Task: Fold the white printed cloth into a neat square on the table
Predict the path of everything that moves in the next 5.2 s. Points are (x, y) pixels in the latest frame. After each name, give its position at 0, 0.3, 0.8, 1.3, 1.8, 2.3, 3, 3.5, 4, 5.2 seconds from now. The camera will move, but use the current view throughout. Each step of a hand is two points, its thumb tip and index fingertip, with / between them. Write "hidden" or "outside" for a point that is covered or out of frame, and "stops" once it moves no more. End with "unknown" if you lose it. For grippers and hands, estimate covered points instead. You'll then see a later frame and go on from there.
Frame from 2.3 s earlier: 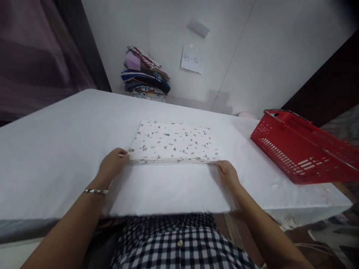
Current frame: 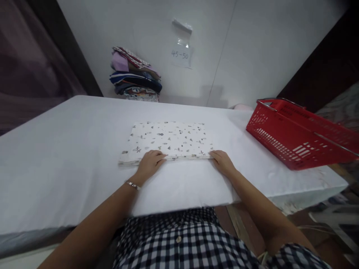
left hand: (165, 159)/(167, 157) (165, 158)/(167, 157) (164, 159)/(166, 157) (164, 159)/(166, 157) (165, 158)/(166, 156) (165, 157)/(166, 155) (186, 158)/(187, 159) (186, 161)/(187, 165) (187, 160)/(189, 162) (201, 159)/(201, 162)
right hand: (213, 158)/(207, 154) (216, 157)/(211, 154) (216, 151)/(212, 149) (215, 151)/(211, 149) (216, 157)/(211, 153) (219, 155)/(214, 152) (219, 152)/(213, 149) (219, 159)/(215, 155) (219, 161)/(215, 152) (214, 160)/(213, 160)

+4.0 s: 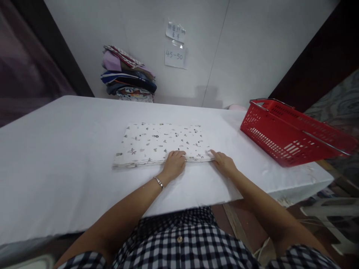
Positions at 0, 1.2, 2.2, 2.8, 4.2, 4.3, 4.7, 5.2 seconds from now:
left hand: (183, 161)/(185, 163) (197, 159)/(197, 162) (203, 163)/(204, 159) (209, 161)/(209, 160) (212, 157)/(210, 157) (211, 157)/(210, 158) (211, 160)/(211, 162) (211, 162)/(211, 163)
right hand: (215, 161)/(211, 152) (211, 160)/(210, 160) (213, 162)/(213, 165) (213, 163)/(210, 163) (215, 163)/(213, 164) unknown

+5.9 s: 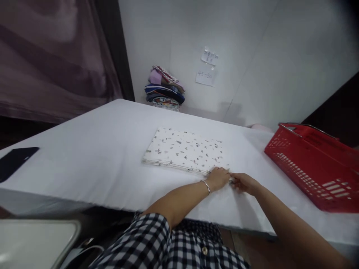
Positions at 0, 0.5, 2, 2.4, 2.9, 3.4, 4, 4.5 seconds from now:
left hand: (229, 179)/(228, 178) (226, 179)/(227, 178) (164, 164)/(167, 161) (179, 164)/(180, 165) (180, 166)/(180, 168) (194, 169)/(193, 170) (178, 153)/(177, 150) (167, 153)/(165, 145)
right hand: (229, 173)/(231, 179) (231, 175)/(232, 175) (232, 177)/(232, 173) (233, 177)/(232, 173) (232, 177)/(231, 173) (232, 176)/(230, 173) (231, 177)/(230, 171) (203, 149)/(204, 141)

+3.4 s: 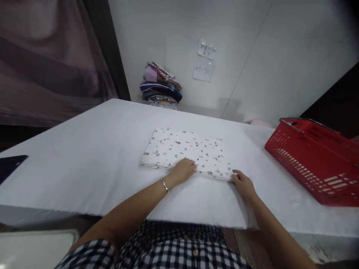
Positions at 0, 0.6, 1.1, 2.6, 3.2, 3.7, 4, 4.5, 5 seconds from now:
white printed cloth: (187, 152) (187, 151) (185, 152) (185, 152) (184, 151) (187, 154) (202, 151) (209, 156) (212, 155)
left hand: (195, 170)/(193, 171) (177, 154)/(176, 150) (166, 154)/(163, 146) (159, 138)/(154, 135) (157, 139)/(152, 144) unknown
right hand: (234, 175)/(232, 171) (232, 175)/(231, 169) (203, 149)/(204, 141) (194, 144)/(197, 139) (189, 143)/(190, 138) (189, 139)/(188, 137) (211, 135)/(203, 135) (226, 143)/(217, 143) (226, 149)/(227, 147)

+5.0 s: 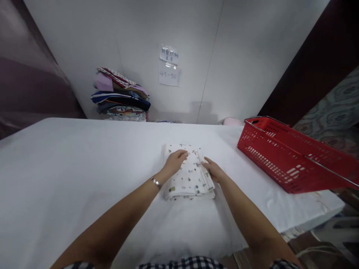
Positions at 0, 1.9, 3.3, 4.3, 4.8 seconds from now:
white printed cloth: (188, 172) (187, 173) (183, 175) (179, 179) (165, 179)
left hand: (188, 154)/(189, 154) (171, 194)/(162, 178) (159, 198)/(162, 187) (147, 202)/(153, 188) (126, 180)/(130, 178)
right hand: (201, 162)/(204, 157) (205, 178)/(206, 167) (202, 184)/(204, 172) (182, 173)/(188, 162) (195, 166)/(193, 161)

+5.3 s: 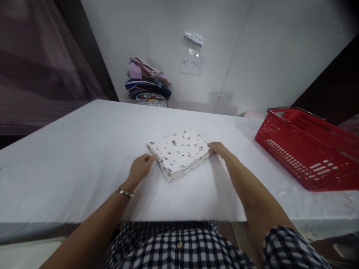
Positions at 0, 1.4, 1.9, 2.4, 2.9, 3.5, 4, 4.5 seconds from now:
left hand: (155, 155)/(153, 162) (167, 174)/(169, 171) (170, 171)/(171, 174) (172, 171)/(172, 173) (175, 173)/(176, 170) (174, 169)/(176, 169) (175, 174)/(177, 174) (178, 171)/(176, 174)
right hand: (207, 145)/(207, 147) (203, 169)/(199, 167) (200, 169)/(195, 168) (200, 170)/(195, 167) (201, 165)/(199, 167) (201, 167)/(198, 166) (201, 171)/(196, 168) (199, 169)/(196, 168)

